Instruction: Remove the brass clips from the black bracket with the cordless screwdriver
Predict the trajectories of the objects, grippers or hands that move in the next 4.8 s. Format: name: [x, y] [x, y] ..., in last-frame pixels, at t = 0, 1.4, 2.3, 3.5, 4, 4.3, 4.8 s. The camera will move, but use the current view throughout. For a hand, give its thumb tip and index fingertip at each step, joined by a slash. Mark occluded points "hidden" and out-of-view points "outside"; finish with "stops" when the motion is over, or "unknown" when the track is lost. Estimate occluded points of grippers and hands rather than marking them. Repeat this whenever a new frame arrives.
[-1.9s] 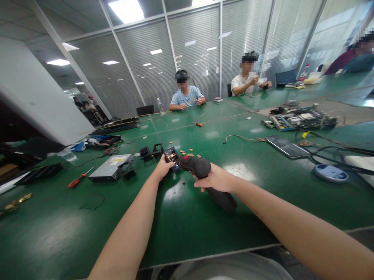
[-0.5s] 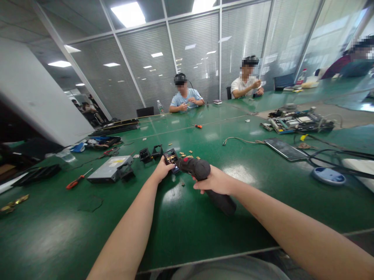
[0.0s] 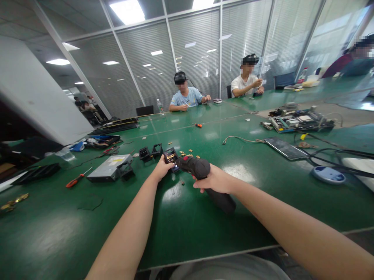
left hand: [175, 164]/[172, 155] [176, 164]/[172, 155] [176, 163]/[171, 155] [166, 152]/[172, 156] [167, 153]/[172, 155] [167, 154]/[171, 155] [173, 162]/[171, 154]

